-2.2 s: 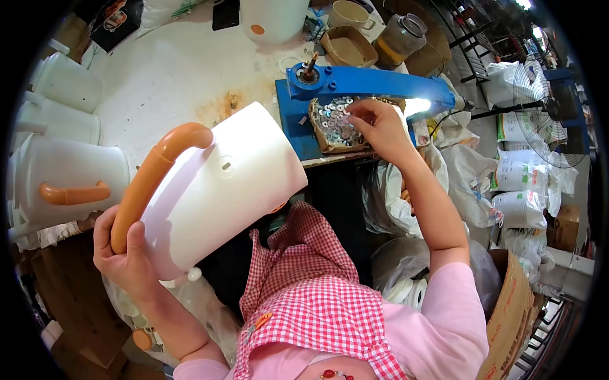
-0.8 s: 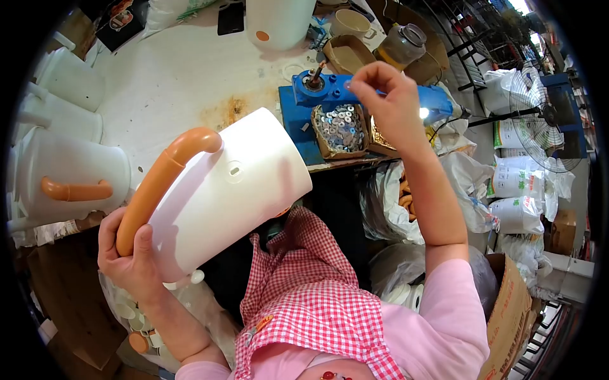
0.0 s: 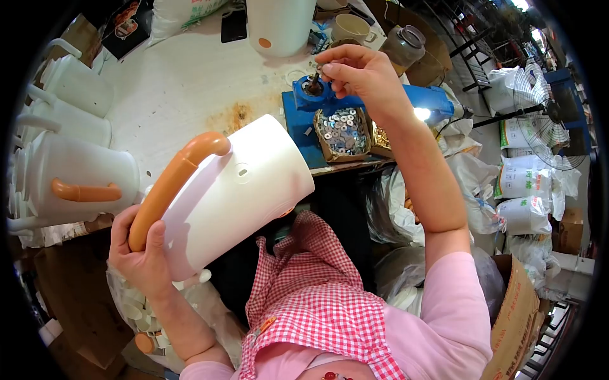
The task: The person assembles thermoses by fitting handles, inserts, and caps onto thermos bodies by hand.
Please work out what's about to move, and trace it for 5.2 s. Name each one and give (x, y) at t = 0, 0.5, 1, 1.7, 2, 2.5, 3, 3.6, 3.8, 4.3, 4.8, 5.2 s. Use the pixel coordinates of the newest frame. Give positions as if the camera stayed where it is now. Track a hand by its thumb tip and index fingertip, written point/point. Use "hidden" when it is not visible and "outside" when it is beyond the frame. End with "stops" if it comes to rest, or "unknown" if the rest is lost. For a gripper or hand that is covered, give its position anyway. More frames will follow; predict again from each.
white thermos body with orange handle: (232, 198) (238, 165) (284, 91) (290, 104) (298, 108) (305, 105) (307, 110) (305, 108) (304, 108) (297, 117) (256, 173) (254, 277)
round orange cap: (287, 212) hidden hidden (346, 137) (349, 137) (349, 137) (351, 137) (352, 136) (352, 136) (353, 138) (334, 162) (317, 258)
left hand: (160, 218)/(142, 209) (138, 185)/(124, 179) (225, 57)/(204, 50) (312, 40)/(286, 37) (327, 52)/(304, 48) (325, 54)/(306, 51) (327, 58)/(308, 54) (328, 64)/(307, 53) (328, 63)/(305, 53) (328, 59)/(308, 53) (245, 69)/(218, 88) (200, 222)/(194, 225)
right hand: (325, 64)/(319, 61) (315, 138)/(293, 133) (358, 87)/(341, 74) (350, 83)/(335, 76) (349, 81)/(331, 77) (348, 83)/(328, 76) (354, 84)/(333, 76) (349, 82)/(330, 75) (346, 82)/(329, 80) (355, 104)/(342, 88) (324, 171)/(302, 126) (311, 265)/(292, 230)

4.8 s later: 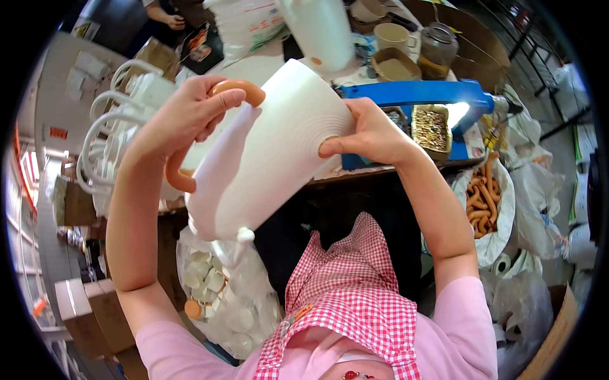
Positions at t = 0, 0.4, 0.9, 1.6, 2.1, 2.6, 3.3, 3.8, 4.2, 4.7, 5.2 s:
white thermos body with orange handle: (266, 152) (263, 229) (268, 236) (287, 242) (295, 248) (299, 261) (290, 261) (294, 258) (292, 257) (288, 253) (271, 275)
round orange cap: (328, 146) (313, 224) (312, 232) (317, 213) (320, 212) (325, 231) (312, 233) (313, 232) (313, 231) (314, 230) (271, 225)
left hand: (246, 90)/(240, 102) (229, 180)/(231, 186) (239, 187)/(242, 190) (255, 182)/(257, 195) (265, 195)/(267, 208) (283, 206)/(284, 219) (282, 207)/(285, 218) (283, 207)/(286, 219) (281, 208)/(283, 219) (269, 206)/(273, 216) (277, 242)/(266, 211)
right hand: (320, 153)/(312, 123) (303, 226)/(300, 201) (311, 235)/(302, 209) (320, 219)/(307, 193) (330, 214)/(312, 186) (338, 232)/(320, 220) (326, 233)/(317, 226) (329, 236)/(324, 230) (327, 238)/(320, 232) (319, 235)/(329, 211) (298, 240)/(288, 222)

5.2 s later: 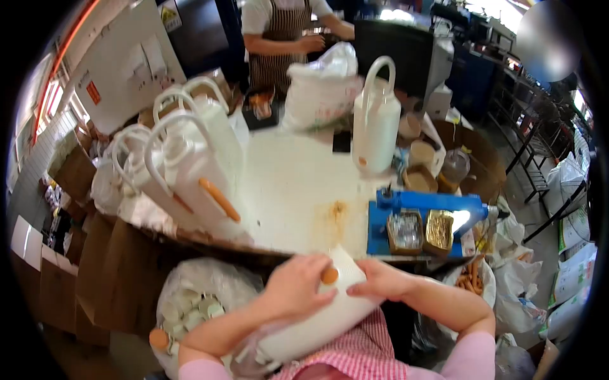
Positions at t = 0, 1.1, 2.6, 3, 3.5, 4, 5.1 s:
white thermos body with orange handle: (314, 318) (307, 321) (321, 319) (320, 321) (320, 300) (321, 287) (313, 269)
round orange cap: (329, 275) (317, 287) (322, 274) (324, 288) (334, 275) (347, 285) (337, 291)
left hand: (331, 290)/(328, 263) (317, 295)/(310, 278) (316, 272)/(312, 271) (317, 284)/(313, 281) (325, 271)/(325, 268) (341, 280)/(343, 275) (327, 285)/(330, 281)
right hand: (347, 292)/(337, 278) (337, 304)/(326, 290) (349, 305)/(339, 291) (348, 306)/(340, 292) (367, 289)/(356, 279) (346, 315)/(339, 290) (326, 319)/(327, 296)

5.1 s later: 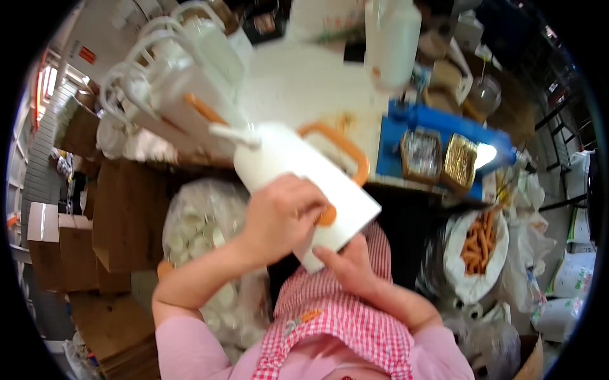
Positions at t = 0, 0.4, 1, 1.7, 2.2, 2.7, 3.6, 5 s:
white thermos body with orange handle: (303, 185) (303, 162) (310, 14) (269, 18) (276, 20) (278, 21) outside hidden
white thermos body with white carry loop: (391, 43) (391, 43) (391, 43) (391, 43) (391, 43) (391, 43) (391, 43) (231, 120)
round orange cap: (326, 215) (355, 187) (387, 29) (289, 10) (293, 10) (290, 7) outside hidden
left hand: (316, 206)/(319, 202) (345, 175)/(347, 170) (365, 18)/(380, 10) (280, 8)/(283, 1) (287, 14)/(290, 8) (286, 1)/(289, 3) outside (163, 174)/(169, 141)
right hand: (314, 248)/(319, 220) (348, 233)/(350, 193) (374, 71)/(378, 41) (272, 27)/(276, 19) (275, 26)/(280, 23) (277, 21)/(280, 15) outside (200, 222)/(199, 204)

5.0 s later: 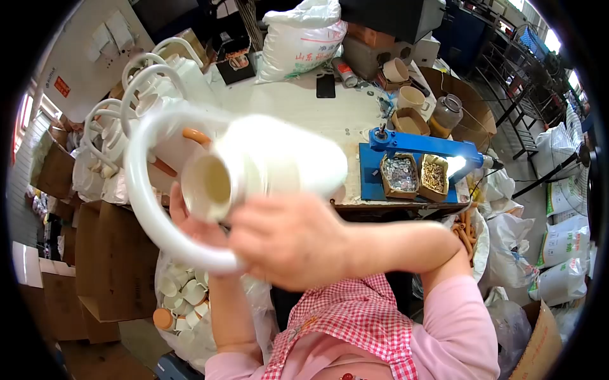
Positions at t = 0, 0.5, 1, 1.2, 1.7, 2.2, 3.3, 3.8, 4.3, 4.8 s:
white thermos body with white carry loop: (271, 166) (344, 281) (332, 270) (349, 269) (362, 256) (353, 256) (352, 247) (351, 241) (341, 234) (337, 240)
small brass rivet: hidden hidden hidden hidden hidden hidden (429, 174) (388, 117) (381, 126) (385, 122)
left hand: (177, 220)/(177, 185) (287, 282)/(278, 260) (206, 306)/(199, 281) (278, 282)/(273, 263) (296, 262)/(293, 249) (298, 269)/(287, 249) (310, 236)/(309, 219) (307, 232)/(304, 217) (307, 228)/(302, 213) (279, 232)/(278, 220)
right hand: (244, 263)/(246, 246) (333, 299)/(332, 287) (384, 255)/(382, 251) (390, 250)/(385, 247) (435, 178)/(438, 181) (428, 180)/(431, 180) (431, 177)/(432, 176) (394, 116)/(392, 116) (386, 122)/(382, 122) (417, 162)/(417, 157)

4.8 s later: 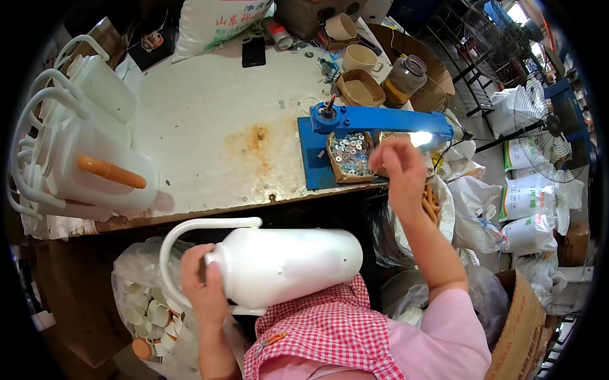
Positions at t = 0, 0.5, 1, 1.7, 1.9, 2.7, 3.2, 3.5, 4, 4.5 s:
white thermos body with white carry loop: (285, 266) (288, 269) (290, 271) (293, 270) (292, 269) (267, 151) (360, 119) (362, 120) (361, 123) (386, 127)
small silver washer: hidden hidden (347, 150) (338, 93) (333, 96) hidden hidden hidden hidden hidden
left hand: (214, 265)/(209, 249) (202, 271)/(202, 256) (207, 270)/(206, 255) (211, 271)/(209, 254) (210, 271)/(209, 254) (147, 208)/(160, 191) (267, 104)/(274, 102) (267, 105)/(274, 104) (272, 106)/(275, 101) (345, 107)/(340, 88)
right hand: (382, 152)/(381, 144) (355, 150)/(351, 147) (352, 151)/(353, 150) (347, 93)/(347, 88) (342, 102)/(341, 100) (347, 127)/(342, 116) (433, 134)/(433, 123) (431, 132)/(431, 122) (427, 132)/(423, 126) (418, 209)/(417, 210)

